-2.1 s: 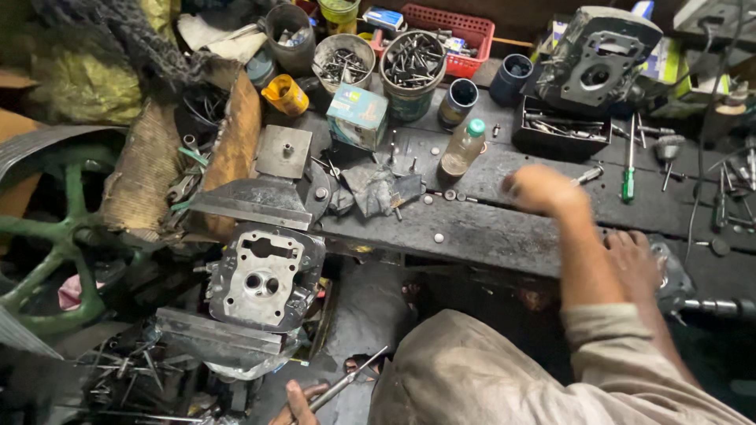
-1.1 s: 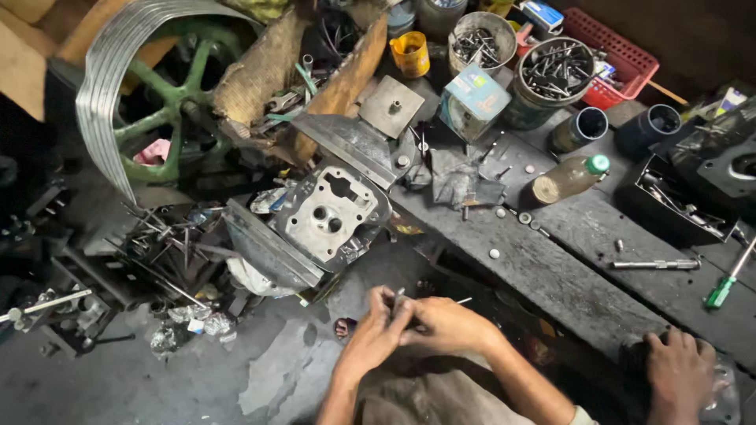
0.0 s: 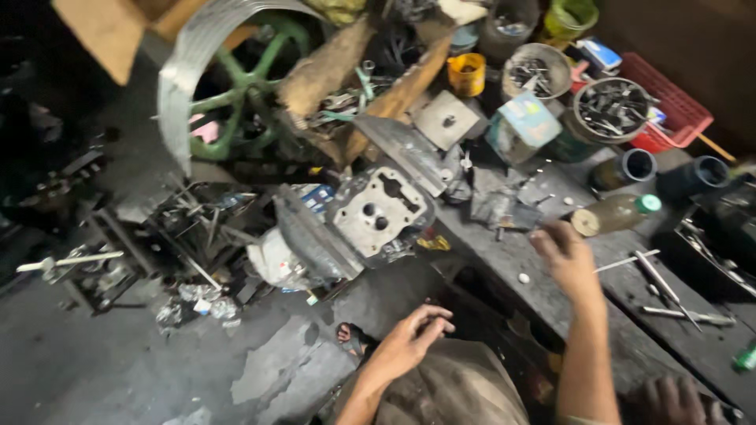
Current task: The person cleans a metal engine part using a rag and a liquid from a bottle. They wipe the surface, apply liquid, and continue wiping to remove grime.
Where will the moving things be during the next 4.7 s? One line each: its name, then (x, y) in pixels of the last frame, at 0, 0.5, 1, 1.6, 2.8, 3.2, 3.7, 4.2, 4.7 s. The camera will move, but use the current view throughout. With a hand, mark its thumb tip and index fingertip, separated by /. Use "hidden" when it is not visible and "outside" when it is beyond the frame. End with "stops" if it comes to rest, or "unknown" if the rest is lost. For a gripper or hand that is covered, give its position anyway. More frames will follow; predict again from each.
dirty grey rag: (502, 201) (499, 212) (428, 260) (431, 208) (376, 213) (338, 210) (454, 240) (471, 176) (458, 181)
left hand: (442, 324)/(448, 316) (368, 330)/(380, 322) (335, 327)/(349, 329) (303, 337)/(318, 337) (426, 286)/(433, 289) (436, 284)/(439, 278) (459, 225)/(465, 227) (486, 207)/(489, 188) (443, 270)/(447, 256)
right hand: (537, 238)/(543, 228) (511, 202)/(522, 197) (390, 234)/(374, 217) (408, 192)/(398, 180) (393, 217)/(389, 212) (347, 226)/(347, 215) (508, 245)/(505, 234) (540, 214)/(535, 208) (470, 213)/(482, 191)

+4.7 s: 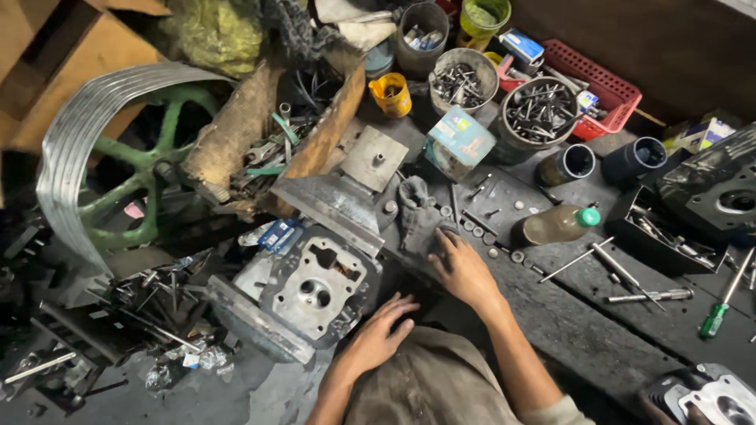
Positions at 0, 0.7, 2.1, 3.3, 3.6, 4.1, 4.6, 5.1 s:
engine valve: hidden hidden (375, 272) (360, 287) (313, 306) (301, 316) (305, 318) (297, 311)
left hand: (412, 326)/(414, 307) (344, 361)/(344, 344) (304, 315)/(277, 249) (266, 295)/(277, 282) (185, 288)/(190, 268) (298, 231)/(275, 241) (301, 250)/(289, 257) (304, 252)/(295, 249)
right hand: (429, 260)/(437, 232) (412, 153)/(417, 148) (390, 267)/(411, 270) (376, 279)/(394, 279) (320, 310)/(334, 313) (308, 320)/(307, 327) (307, 332)/(302, 327) (299, 339)/(296, 311)

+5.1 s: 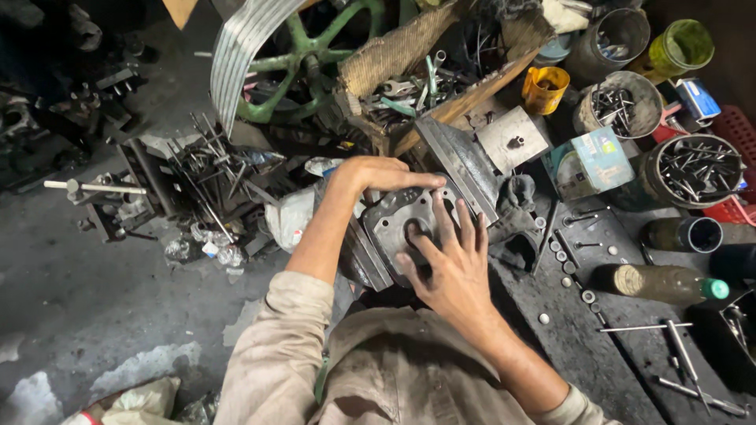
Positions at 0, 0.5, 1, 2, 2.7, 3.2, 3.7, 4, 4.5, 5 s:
left hand: (439, 186)/(410, 185) (435, 185)/(407, 183) (434, 185)/(416, 185) (436, 184)/(429, 188) (437, 183)/(426, 179) (438, 180)/(442, 178) (444, 183)/(443, 185) (449, 180)/(447, 177) (447, 181)/(442, 178) (444, 183)/(451, 181)
right hand: (406, 257)/(415, 232) (411, 259)/(410, 232) (411, 259)/(411, 231) (434, 255)/(442, 232) (414, 275)/(418, 239) (430, 271)/(438, 227) (428, 284)/(447, 246) (413, 287)/(430, 237) (433, 279)/(444, 240) (430, 274)/(443, 235)

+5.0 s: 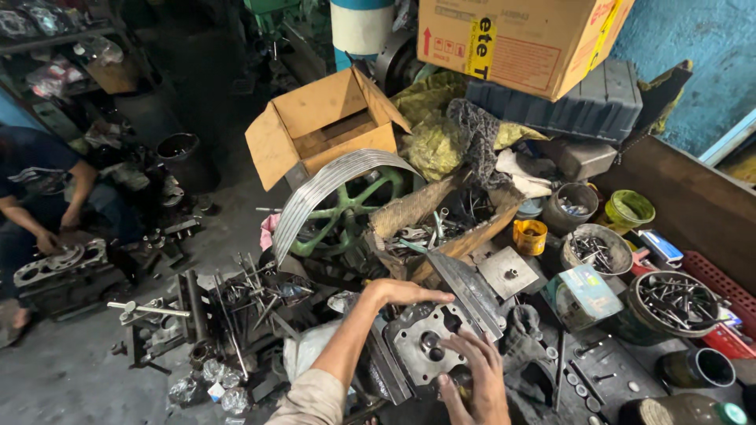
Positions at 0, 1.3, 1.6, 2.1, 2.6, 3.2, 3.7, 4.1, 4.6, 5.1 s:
left hand: (447, 299)/(453, 302) (450, 295)/(451, 298) (449, 294)/(455, 296) (450, 298)/(443, 298) (450, 296)/(444, 299) (449, 294)/(450, 295) (448, 294)/(446, 298) (448, 299)/(441, 299) stops
right hand: (441, 376)/(450, 338) (430, 366)/(438, 328) (425, 370)/(434, 336) (431, 361)/(440, 328) (433, 358)/(434, 333) (423, 378)/(435, 332) (424, 372)/(435, 321) (431, 368)/(430, 325) (428, 377)/(431, 325) (428, 379)/(429, 330)

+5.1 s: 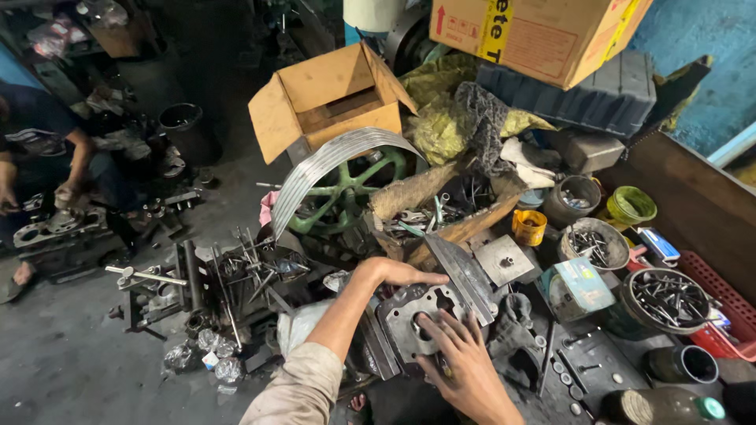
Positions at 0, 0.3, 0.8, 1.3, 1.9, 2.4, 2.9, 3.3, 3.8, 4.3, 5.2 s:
dirty grey rag: (513, 327) (513, 327) (513, 327) (513, 327) (513, 327) (513, 327) (504, 315) (507, 352) (402, 399) (403, 343) (393, 341)
engine valve: (421, 321) (416, 322) (415, 321) (471, 292) (531, 261) (493, 269) (498, 264) stops
left hand: (441, 282)/(431, 284) (437, 281)/(432, 285) (438, 281)/(434, 283) (439, 278)/(427, 284) (416, 248)/(401, 241) (387, 260)/(383, 257) (387, 260)/(383, 254) (385, 263)/(384, 258) (405, 389)/(409, 370) (426, 424)/outside outside
right hand: (416, 362)/(421, 315) (412, 374)/(410, 325) (412, 365)/(410, 325) (409, 325)/(407, 298) (528, 262)/(522, 258) (499, 265)/(501, 255) (503, 341)/(521, 325) (553, 357)/(543, 375) outside/(436, 419) (434, 330)/(435, 322) (392, 352)/(398, 341)

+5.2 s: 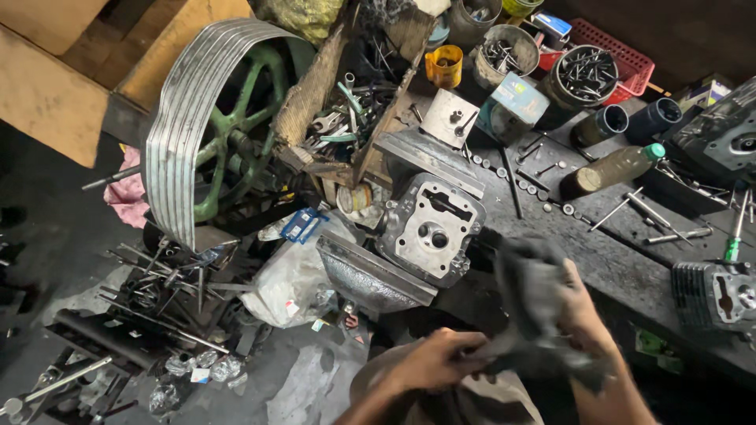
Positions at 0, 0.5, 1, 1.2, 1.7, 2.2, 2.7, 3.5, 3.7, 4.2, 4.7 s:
dirty grey rag: (534, 309) (459, 274) (438, 248) (464, 278) (456, 282) (457, 261) (426, 263) (426, 269) (455, 270) (435, 266) (508, 327)
left hand: (493, 362)/(497, 357) (480, 332)/(487, 335) (492, 333)/(496, 338) (485, 333)/(489, 341) (482, 334)/(482, 345) (485, 313)/(488, 315) (512, 317)/(511, 315) (538, 317)/(547, 320) (537, 334)/(543, 334) (495, 331)/(506, 328) (440, 319)/(442, 306)
right hand: (515, 311)/(504, 292) (450, 231)/(446, 237) (457, 265)/(462, 262) (465, 249)/(464, 253) (442, 249)/(452, 249) (471, 247)/(458, 243) (468, 263)/(481, 265) (476, 283)/(482, 273) (497, 258)/(494, 249) (445, 264)/(440, 266) (542, 326)/(530, 313)

